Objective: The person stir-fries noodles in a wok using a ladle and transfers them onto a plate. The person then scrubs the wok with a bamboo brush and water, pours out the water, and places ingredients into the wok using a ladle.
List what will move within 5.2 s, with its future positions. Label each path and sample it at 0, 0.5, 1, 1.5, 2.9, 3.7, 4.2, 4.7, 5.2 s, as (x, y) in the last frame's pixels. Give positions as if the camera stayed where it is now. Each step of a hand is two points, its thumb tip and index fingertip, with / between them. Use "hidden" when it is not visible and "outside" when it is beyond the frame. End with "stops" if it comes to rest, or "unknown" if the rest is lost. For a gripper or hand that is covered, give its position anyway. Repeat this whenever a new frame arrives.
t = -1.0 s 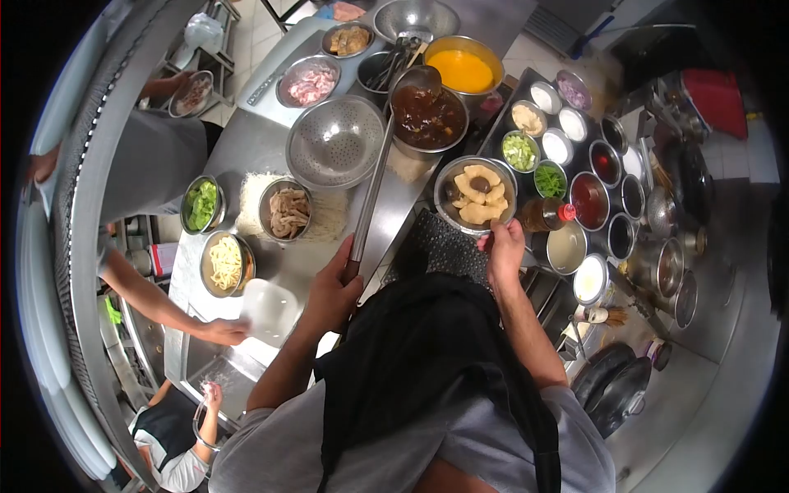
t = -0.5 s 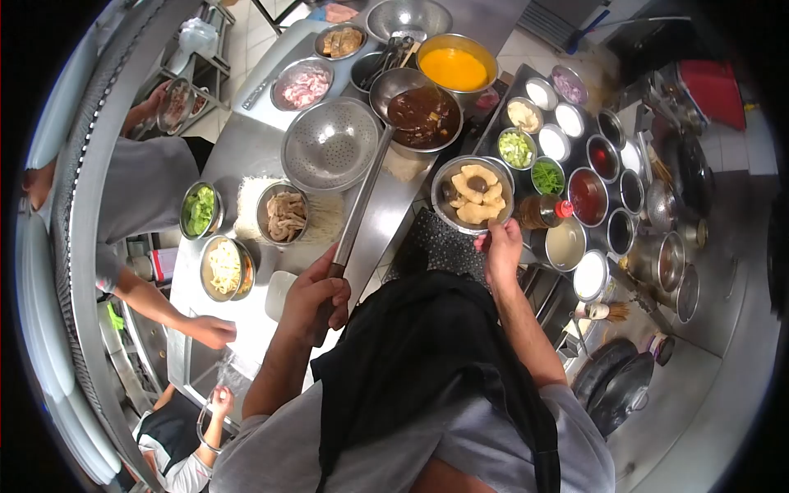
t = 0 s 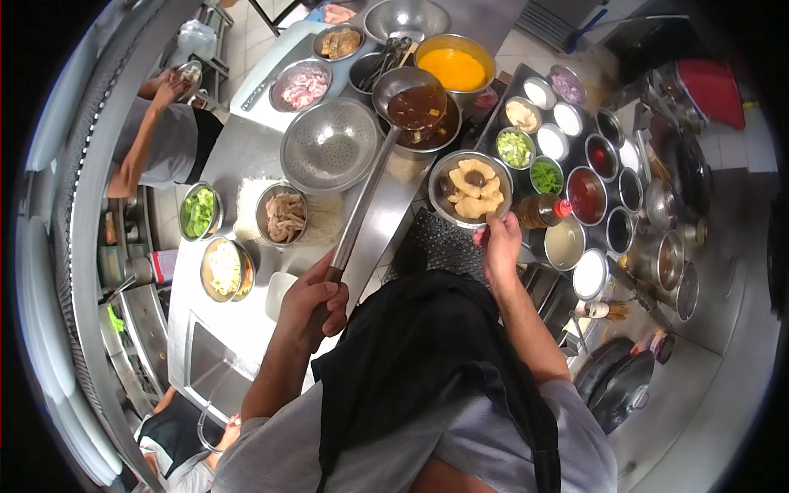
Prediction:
long-handled metal ladle: (378, 166) (412, 198) (606, 415) (625, 405) (647, 376) (635, 398) (642, 394) (626, 376) (617, 392)
small steel bowl: (471, 189) (467, 163) (583, 379) (547, 456) (619, 422) (607, 454) (634, 442) (396, 446) (286, 389)
left hand: (333, 287)/(344, 247) (322, 390)/(326, 311) (554, 442)/(567, 410) (598, 393)/(613, 389) (628, 359)/(638, 356) (621, 371)/(631, 375) (624, 368)/(636, 370) (637, 341)/(639, 352) (621, 358)/(627, 363)
right hand: (491, 212)/(490, 216) (482, 187)/(482, 192) (571, 393)/(571, 391) (533, 465)/(531, 463) (615, 425)/(612, 429) (599, 454)/(593, 457) (621, 439)/(621, 439) (385, 435)/(385, 433) (317, 398)/(329, 395)

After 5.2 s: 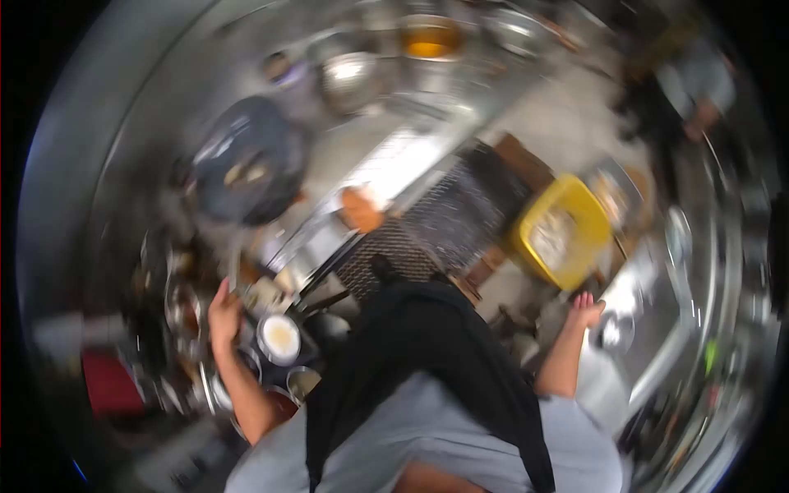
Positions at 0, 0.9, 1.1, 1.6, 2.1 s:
long-handled metal ladle: (234, 228) (221, 198) (208, 215) (214, 233) (216, 233)
orange cloth: (360, 210) (327, 199) (294, 198) (281, 202) (289, 201)
left hand: (239, 301)/(228, 278) (227, 264)/(217, 246) (217, 280)/(207, 261) (218, 304)/(208, 281) (234, 311)/(217, 287)
right hand: (597, 299)/(585, 290) (314, 193)/(315, 193) (281, 185)/(282, 193) (264, 191)/(264, 197) (275, 195)/(273, 201)

